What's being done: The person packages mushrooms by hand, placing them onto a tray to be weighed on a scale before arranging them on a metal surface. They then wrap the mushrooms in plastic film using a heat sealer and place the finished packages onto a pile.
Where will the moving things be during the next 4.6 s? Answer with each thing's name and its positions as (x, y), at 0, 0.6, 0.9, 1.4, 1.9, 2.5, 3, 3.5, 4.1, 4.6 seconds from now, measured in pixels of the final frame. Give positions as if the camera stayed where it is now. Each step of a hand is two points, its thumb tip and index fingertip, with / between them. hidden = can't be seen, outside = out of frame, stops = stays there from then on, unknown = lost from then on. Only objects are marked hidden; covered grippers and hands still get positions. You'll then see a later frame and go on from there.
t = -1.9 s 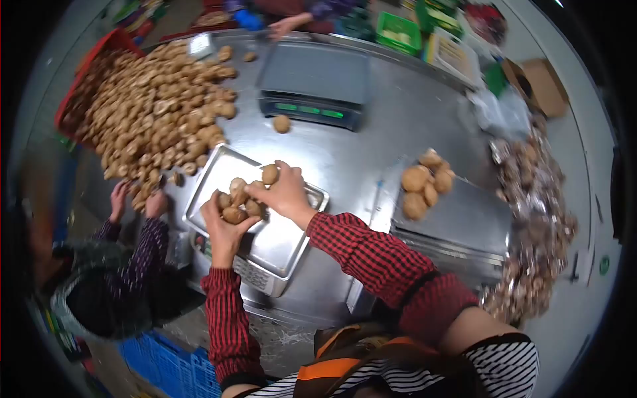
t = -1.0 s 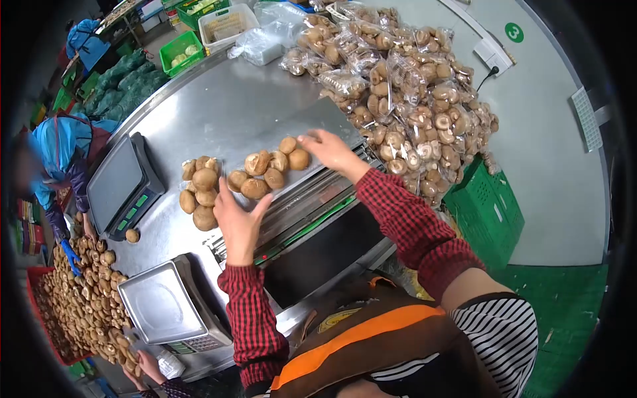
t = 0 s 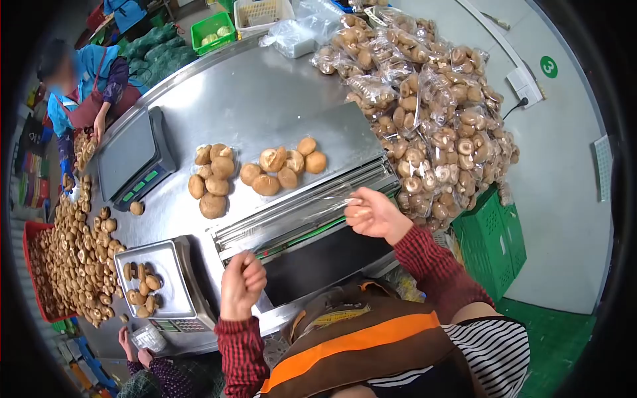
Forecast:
clear tray of mushrooms: (283, 167) (283, 167) (288, 183) (283, 191) (292, 197) (347, 276) (356, 323) (339, 312) hidden hidden
clear tray of mushrooms: (212, 179) (212, 179) (212, 179) (212, 179) (212, 179) (212, 179) (212, 179) (212, 179) (212, 179) (251, 179)
clear plastic wrapping film: (299, 224) (288, 166) (286, 178) (288, 193) (297, 202) (305, 216) stops
left hand: (238, 249)/(240, 265) (265, 159)/(262, 156) (260, 168)/(249, 164) (244, 213)/(240, 205) (240, 216)/(245, 219) (295, 268)/(287, 280) (326, 310)/(325, 305) (302, 277)/(337, 284) (238, 225)/(211, 218) (266, 200)/(232, 159)
right hand: (356, 190)/(367, 199) (311, 122)/(310, 129) (297, 137)/(303, 144) (330, 169)/(321, 157) (338, 161)/(338, 167) (390, 254)/(391, 259) (344, 316)/(333, 315) (368, 305)/(354, 278) (314, 68)/(311, 69) (244, 165)/(251, 151)

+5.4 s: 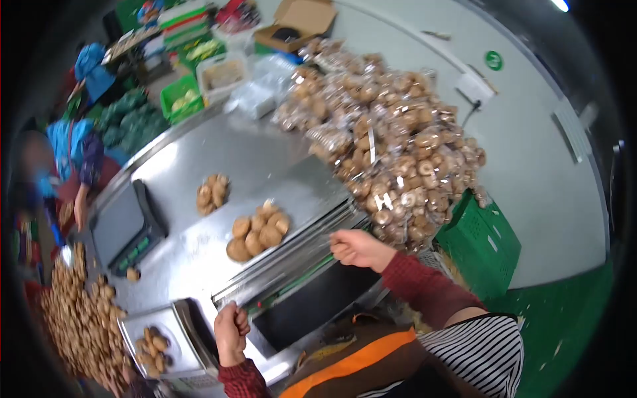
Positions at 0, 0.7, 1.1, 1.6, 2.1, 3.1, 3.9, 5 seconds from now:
clear tray of mushrooms: (258, 232) (251, 238) (249, 237) (312, 303) (357, 335) hidden hidden hidden
clear tray of mushrooms: (151, 350) (151, 350) (151, 350) (151, 350) (151, 350) (151, 350) (154, 349) (259, 226)
clear plastic wrapping film: (287, 271) (260, 236) (258, 235) (294, 261) stops
left hand: (227, 299)/(231, 314) (248, 267)/(219, 237) (217, 258)/(221, 264) (259, 315)/(264, 327) (333, 326)/(331, 323) (190, 345)/(191, 345) (172, 364)/(135, 351) (226, 220)/(221, 218)
right hand: (330, 232)/(338, 242) (263, 197)/(278, 203) (280, 198)/(281, 207) (357, 274)/(359, 284) (366, 323)/(353, 324) (222, 155)/(217, 163) (175, 355)/(146, 324) (277, 231)/(271, 203)

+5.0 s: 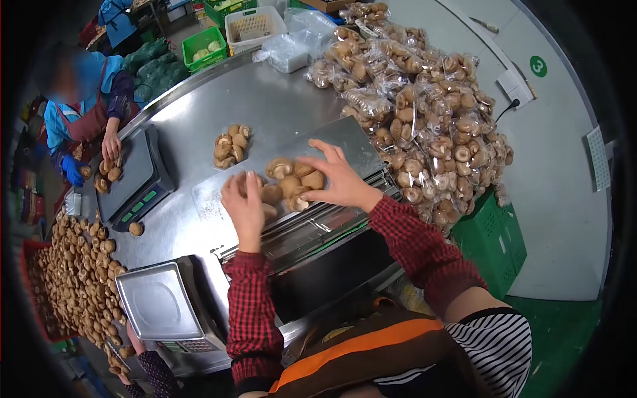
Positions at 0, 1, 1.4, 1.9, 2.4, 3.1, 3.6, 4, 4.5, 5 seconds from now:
clear tray of mushrooms: (287, 186) (277, 182) (285, 184) (285, 185) (285, 185) (284, 194) (286, 193) (337, 268) (363, 279) (379, 334)
clear plastic wrapping film: (314, 227) (314, 227) (314, 227) (306, 233) (287, 183) (286, 191) (283, 192) (311, 227) stops
left hand: (250, 176)/(244, 173) (284, 219)/(248, 164) (299, 215)/(264, 163) (249, 252)/(240, 262) (170, 215)/(187, 219) (277, 232)/(241, 190) (247, 223)/(251, 231) (283, 281)/(284, 296) (336, 267)/(330, 274) (340, 316)/(379, 311)
right hand: (307, 195)/(304, 162) (287, 180)/(279, 152) (291, 193)/(278, 158) (357, 203)/(368, 201) (376, 117)/(369, 128) (307, 160)/(324, 171) (333, 158)/(325, 163) (388, 247)/(381, 257) (377, 271)/(377, 270) (396, 299)/(381, 297)

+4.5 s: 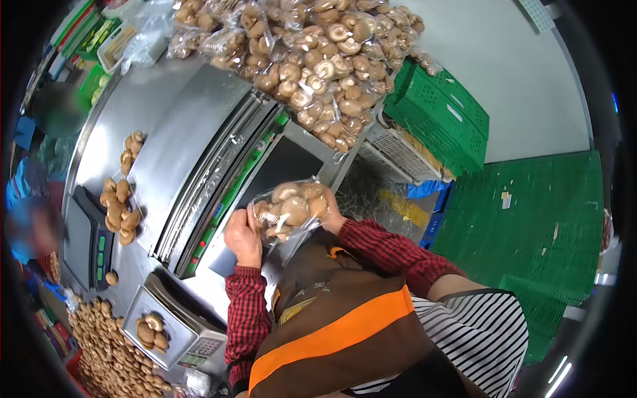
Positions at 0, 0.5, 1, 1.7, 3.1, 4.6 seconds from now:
clear tray of mushrooms: (290, 209) (301, 268) outside hidden hidden hidden
clear tray of mushrooms: (119, 210) (119, 210) (119, 210) (144, 183) (169, 169) (292, 215)
clear plastic wrapping film: (219, 179) (219, 179) (219, 179) (219, 179) (185, 163) (217, 187)
left hand: (250, 211)/(250, 220) (236, 264)/(285, 241) (162, 216)/(168, 212) (156, 192)/(115, 182) (167, 201)/(134, 181) (247, 208)/(246, 218)
right hand: (310, 193)/(311, 192) (315, 216)/(302, 221) outside (128, 185)/(131, 166) (163, 113)/(174, 123) (313, 194)/(306, 199)

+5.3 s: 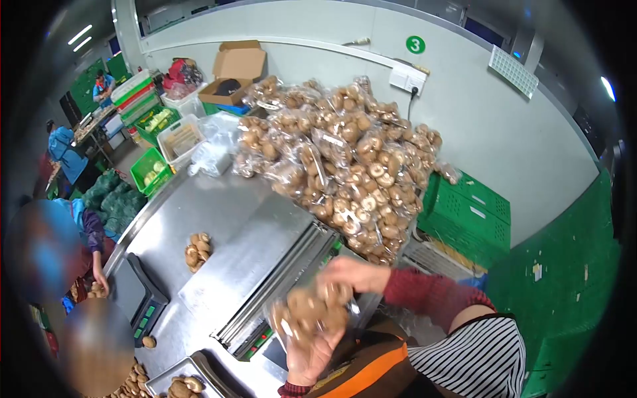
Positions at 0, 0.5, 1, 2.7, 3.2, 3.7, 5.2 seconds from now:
clear tray of mushrooms: (183, 388) (183, 388) (186, 387) (242, 266) (242, 266) (238, 270) (364, 355)
clear plastic wrapping film: (274, 294) (274, 294) hidden (281, 297) (248, 262) (251, 271) (277, 291)
left hand: (293, 323)/(323, 315) (217, 384)/(218, 381) (173, 395)/outside (231, 330)/(236, 339) (226, 281)/(211, 271) (227, 299)/(218, 292) (319, 349)/(348, 350)
right hand: (321, 276)/(317, 281) (201, 239)/(202, 250) (188, 371)/(190, 360) (298, 253)/(310, 257) (245, 220)/(246, 228) (256, 239)/(268, 241) (357, 330)/(344, 336)

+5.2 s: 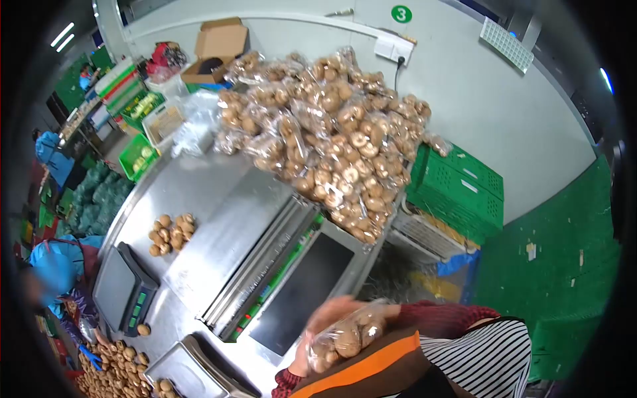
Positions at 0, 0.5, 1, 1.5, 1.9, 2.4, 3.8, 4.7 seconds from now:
clear tray of mushrooms: (346, 336) (251, 168) hidden hidden hidden hidden hidden hidden
clear tray of mushrooms: (182, 231) (182, 231) (182, 231) (182, 231) (182, 231) (182, 231) (182, 231) (244, 254)
clear plastic wrapping film: (263, 271) (263, 271) (263, 271) (263, 271) (263, 271) (263, 271) (262, 274) (241, 250)
left hand: (298, 330)/(328, 331) (242, 281)/(266, 273) (200, 366)/(201, 365) outside (168, 349)/(169, 348) (170, 263)/(177, 264) (218, 308)/(215, 320) (219, 272)/(193, 256)
right hand: (340, 309)/(328, 315) (273, 147)/(274, 158) (161, 241)/(164, 247) (150, 368)/(154, 367) (138, 326)/(142, 327) (174, 212)/(187, 206) (272, 237)/(288, 228) (219, 212)/(231, 219)

